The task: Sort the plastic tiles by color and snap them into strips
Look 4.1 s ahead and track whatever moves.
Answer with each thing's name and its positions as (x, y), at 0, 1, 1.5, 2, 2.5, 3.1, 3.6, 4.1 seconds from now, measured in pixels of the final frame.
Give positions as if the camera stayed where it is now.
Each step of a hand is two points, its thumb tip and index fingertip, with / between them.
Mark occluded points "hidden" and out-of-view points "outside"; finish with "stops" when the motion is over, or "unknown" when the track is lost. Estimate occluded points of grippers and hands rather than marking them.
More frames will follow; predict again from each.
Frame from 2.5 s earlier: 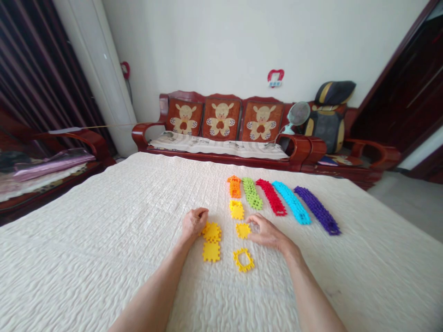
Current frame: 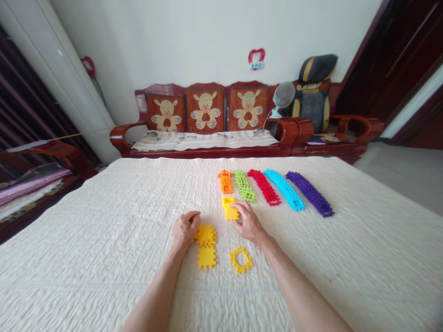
solid yellow square tile: (206, 232) (210, 233) (215, 231) (222, 224) (245, 227) (235, 218) stops
left hand: (196, 216)/(199, 214) (192, 208)/(196, 206) (205, 214)/(207, 211) (206, 217)/(209, 213) stops
right hand: (237, 221)/(230, 206) (214, 242)/(207, 224) (218, 239)/(211, 222) (226, 219)/(229, 225) (247, 231)/(245, 218) (240, 225)/(234, 214) (238, 223)/(233, 213) (237, 224)/(231, 213)

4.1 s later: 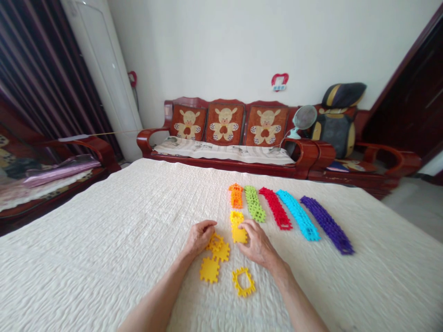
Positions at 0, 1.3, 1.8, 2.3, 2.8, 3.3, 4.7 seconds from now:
yellow tile with round hole: (217, 243) (224, 236) (239, 236) (239, 236) (238, 239) hidden hidden
yellow open frame tile: (244, 281) (244, 281) (244, 281) (244, 281) (244, 281) (243, 280) (240, 236)
left hand: (214, 228)/(217, 225) (208, 219)/(209, 217) (208, 219)/(209, 217) (209, 219)/(209, 217) (207, 221)/(208, 218) (221, 266)/(223, 245) (215, 222)/(219, 221)
right hand: (243, 242)/(238, 229) (229, 246)/(224, 232) (247, 245)/(240, 228) (247, 246)/(239, 228) (239, 252)/(233, 241) (242, 294)/(234, 271) (248, 237)/(247, 222)

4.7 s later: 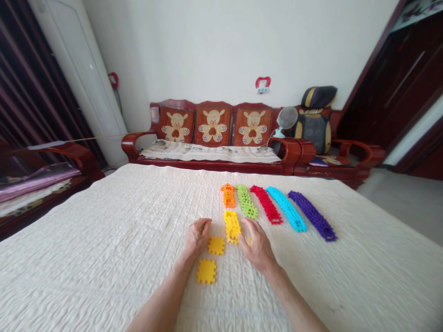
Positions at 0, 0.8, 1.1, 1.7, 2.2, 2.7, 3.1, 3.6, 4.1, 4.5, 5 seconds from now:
right hand: (242, 234)/(241, 219) (226, 218)/(232, 211) (223, 217)/(234, 208) (225, 224)/(234, 212) (227, 221)/(235, 211) (228, 220)/(235, 211) (228, 219)/(234, 210) (241, 217)/(248, 211) (229, 230)/(239, 215) (229, 230)/(240, 215) (250, 238)/(253, 227)

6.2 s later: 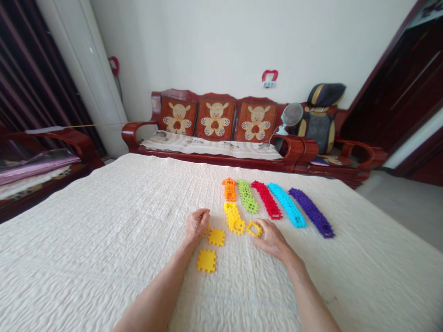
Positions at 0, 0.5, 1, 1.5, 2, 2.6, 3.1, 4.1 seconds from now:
yellow tile with square window: (255, 229) (238, 231) (238, 230) (238, 231) (238, 231) (238, 231) (238, 231) hidden
yellow tile with cutout: (208, 230) (208, 230) (208, 230) (208, 230) (208, 230) (208, 230) (207, 230) (240, 238)
left hand: (207, 213)/(210, 212) (206, 213)/(211, 212) (207, 213)/(211, 212) (209, 214)/(213, 212) (223, 227)/(230, 228) (202, 215)/(208, 210) (200, 239)/(210, 224) (237, 244)/(239, 221)
right hand: (256, 235)/(253, 223) (247, 239)/(234, 221) (247, 238)/(236, 219) (250, 229)/(245, 222) (249, 231)/(243, 222) (251, 228)/(246, 220) stops

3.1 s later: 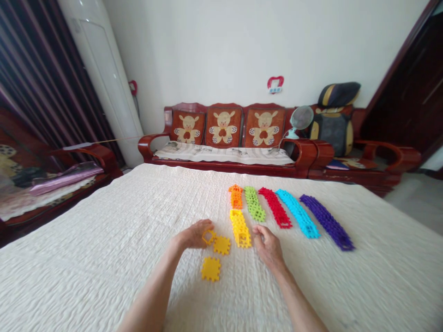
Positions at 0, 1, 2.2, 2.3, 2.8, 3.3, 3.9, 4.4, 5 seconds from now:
yellow tile with cutout: (209, 236) (244, 246) (243, 244) (243, 244) hidden hidden hidden hidden hidden
solid yellow square tile: (222, 245) hidden (222, 245) (222, 245) (237, 244) (244, 248) (244, 248) hidden hidden
solid yellow square tile: (211, 269) (211, 269) (211, 269) (211, 269) (211, 269) (211, 269) (211, 262) (244, 252) (244, 253)
left hand: (205, 246)/(216, 232) (243, 253)/(244, 229) (223, 255)/(227, 238) (223, 255)/(227, 238) (238, 253)/(241, 232) (226, 246)/(226, 230) (212, 271)/(220, 251) (244, 265)/(250, 239) (233, 248)/(235, 234)
right hand: (258, 235)/(253, 228) (257, 234)/(251, 227) (246, 238)/(243, 234) (246, 238)/(243, 233) (257, 227)/(254, 222) (255, 232)/(252, 229) (247, 258)/(245, 239) (263, 244)/(261, 231) (252, 250)/(249, 237)

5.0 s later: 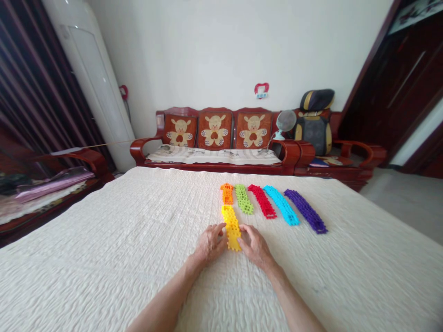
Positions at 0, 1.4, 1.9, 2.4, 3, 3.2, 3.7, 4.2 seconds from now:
left hand: (224, 238)/(226, 226) (202, 219)/(208, 214) (203, 219)/(208, 215) (203, 219)/(208, 215) (204, 219)/(208, 214) (217, 216)/(220, 212) (236, 215)/(233, 207) (235, 214)/(233, 208)
right hand: (241, 238)/(239, 227) (244, 231)/(242, 227) (243, 232)/(241, 229) (243, 230)/(240, 229) (248, 226)/(245, 223) (265, 223)/(261, 221) (266, 236)/(264, 232) (267, 236)/(263, 233)

